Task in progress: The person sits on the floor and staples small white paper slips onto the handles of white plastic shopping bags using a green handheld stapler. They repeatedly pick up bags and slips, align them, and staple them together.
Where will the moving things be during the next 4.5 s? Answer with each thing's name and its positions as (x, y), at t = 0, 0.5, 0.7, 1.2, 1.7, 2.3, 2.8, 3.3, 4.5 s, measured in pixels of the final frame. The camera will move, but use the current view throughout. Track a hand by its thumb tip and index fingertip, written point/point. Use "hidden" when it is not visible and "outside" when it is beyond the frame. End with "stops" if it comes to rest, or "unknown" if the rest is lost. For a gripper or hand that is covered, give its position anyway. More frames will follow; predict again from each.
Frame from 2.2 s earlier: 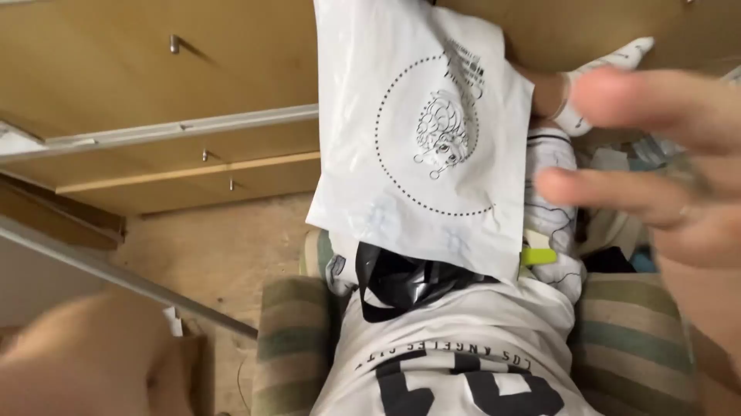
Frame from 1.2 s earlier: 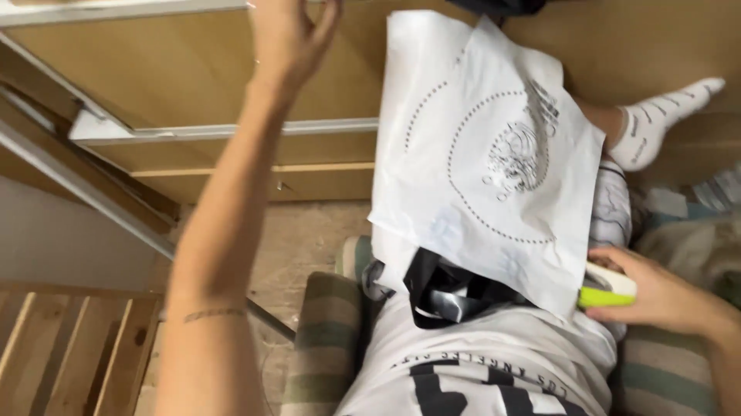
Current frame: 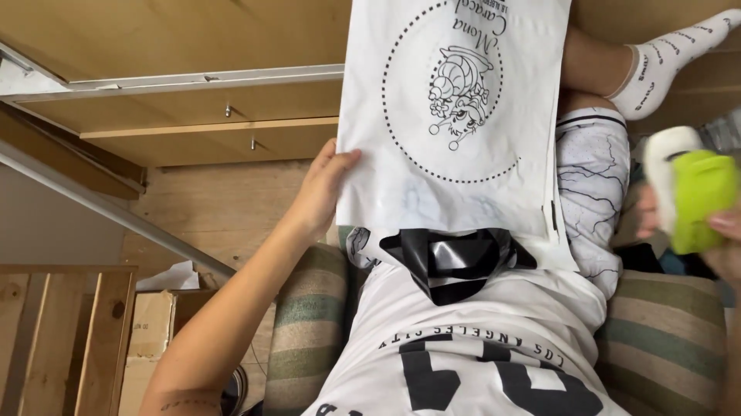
green and white stapler: (691, 191) (584, 167) (567, 169) outside outside outside outside (730, 58) (594, 139)
white printed plastic bag with black handles: (452, 104) (464, 88) (456, 100) (450, 49) hidden outside outside (578, 29) (479, 90)
left hand: (357, 156)/(362, 146) (379, 116)/(417, 84) (374, 146)/(440, 110) (304, 157)/(366, 43) outside outside (341, 65)/(332, 49) (348, 55)/(373, 73) (398, 128)/(401, 117)
right hand: (689, 222)/(654, 187) (616, 171)/(558, 133) (592, 163)/(539, 137) outside unknown

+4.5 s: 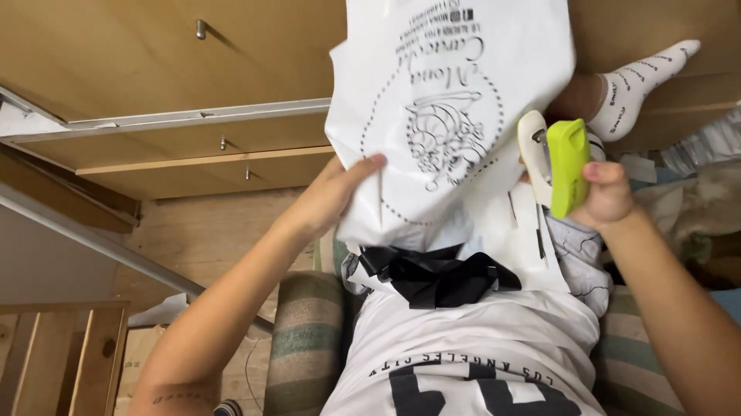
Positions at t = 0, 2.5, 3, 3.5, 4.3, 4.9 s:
green and white stapler: (557, 164) hidden hidden hidden (738, 114) (669, 156)
white printed plastic bag with black handles: (446, 127) (428, 125) (482, 94) (626, 67) (539, 118) (521, 117)
stack of white printed plastic bags: (498, 237) (330, 189) (224, 86) (335, 106) (552, 145) (502, 143)
left hand: (379, 159)/(384, 148) (389, 207)/(379, 197) (407, 234)/(436, 213) (484, 195)/(488, 131) (450, 101)/(395, 39) (433, 164)/(406, 130)

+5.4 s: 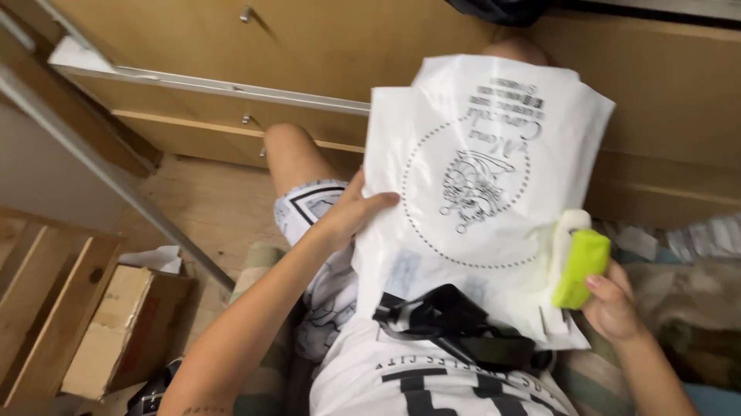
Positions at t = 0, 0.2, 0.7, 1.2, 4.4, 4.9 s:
green and white stapler: (577, 261) (592, 254) (538, 238) (541, 248) (528, 249) (538, 246)
white printed plastic bag with black handles: (477, 194) (466, 198) (433, 200) (419, 207) (485, 190) (485, 190)
stack of white printed plastic bags: (463, 210) (542, 309) stops
left hand: (394, 191)/(381, 169) (352, 108)/(325, 99) (402, 161)/(387, 149) (378, 147)/(386, 151) unknown
right hand: (585, 275)/(574, 244) (600, 270)/(588, 245) (555, 264)/(531, 220) (555, 275)/(530, 225) (541, 278)/(536, 221) (547, 274)/(528, 216)

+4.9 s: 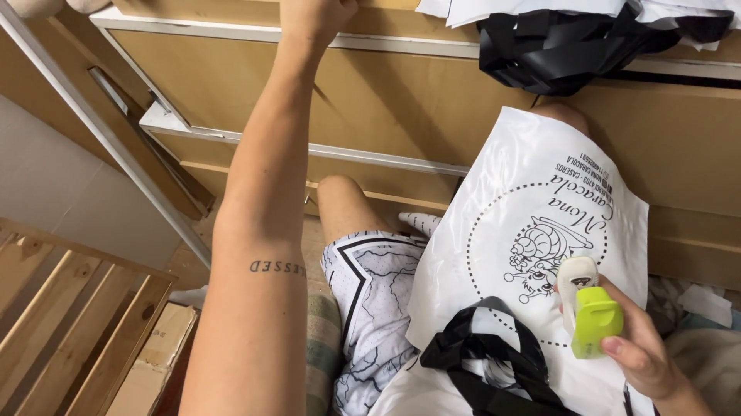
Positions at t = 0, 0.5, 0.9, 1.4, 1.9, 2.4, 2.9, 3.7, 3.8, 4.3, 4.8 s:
green and white stapler: (591, 310) (591, 308) (589, 300) (653, 315) (710, 359) (672, 336) (633, 282) (691, 265) (700, 285) (637, 350) (661, 412)
white printed plastic bag with black handles: (535, 252) (535, 252) (535, 252) (535, 252) (535, 252) (535, 252) (521, 240) (531, 225) (531, 225) (533, 216) (544, 215)
small white paper slip: hidden outside outside (562, 245) (554, 281) (608, 309) (576, 257) (629, 229) (630, 245) (574, 318) (585, 383)
right hand: (603, 342)/(577, 276) (607, 340)/(589, 276) (606, 331)/(588, 269) (696, 344)/(628, 271) outside/(685, 367) (700, 359)/(669, 303) (647, 312)/(628, 272) (703, 300)/(689, 244) (719, 321)/(686, 253) (655, 369)/(615, 316) outside/(615, 382)

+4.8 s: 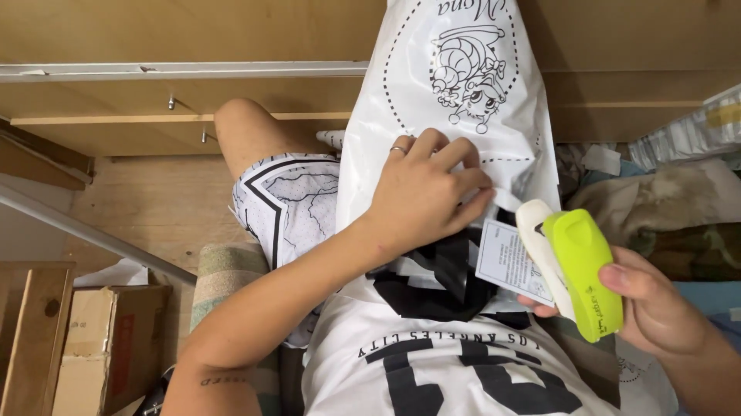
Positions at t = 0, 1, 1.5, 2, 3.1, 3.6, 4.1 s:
green and white stapler: (573, 269) (555, 250) (546, 238) (537, 243) (550, 266) (639, 253) (583, 296)
white printed plastic bag with black handles: (457, 102) (472, 97) (467, 100) (465, 99) (462, 95) stops
small white paper slip: (509, 261) (508, 243) (500, 224) (484, 229) hidden (439, 188) (437, 177)
left hand: (494, 191)/(479, 184) (529, 203)/(509, 192) (447, 277)/(432, 254) (416, 241)/(436, 239) (439, 196)/(497, 181) (438, 200)/(484, 200) (440, 200)/(457, 204)
right hand: (597, 273)/(535, 253) (577, 261)/(545, 221) (570, 251)/(539, 208) (562, 252)/(526, 214) (589, 269)/(523, 227) (705, 256)/(591, 250) (643, 305)/(518, 253)

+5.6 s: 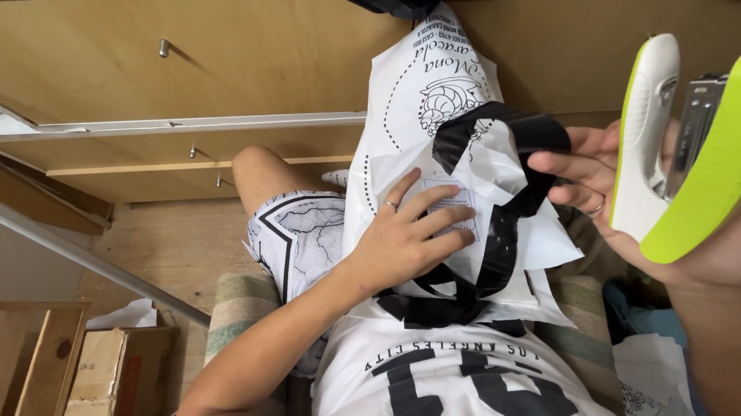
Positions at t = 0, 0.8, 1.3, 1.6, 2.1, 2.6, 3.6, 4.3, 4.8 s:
green and white stapler: (683, 150) (560, 332) (582, 244) (611, 305) (546, 291) (531, 303) (519, 284) (521, 255) (517, 265)
small white paper slip: (449, 210) (482, 222) (476, 230) (473, 234) (472, 238) (485, 250) hidden hidden (480, 228)
left hand: (465, 229)/(464, 237) (455, 246)/(470, 219) (456, 249)/(466, 250) (458, 263)/(474, 240) (461, 262)/(458, 247) (446, 274)/(465, 248) (498, 229)/(505, 219) (456, 240)/(477, 223) (483, 267)/(467, 236)
right hand: (651, 149)/(587, 137) (580, 320)/(514, 310) (631, 248)/(546, 192) (676, 314)/(550, 277) (561, 280)/(510, 262) (544, 283)/(496, 292) (528, 263)/(491, 276) (535, 234)/(489, 243) (529, 247)/(493, 235)

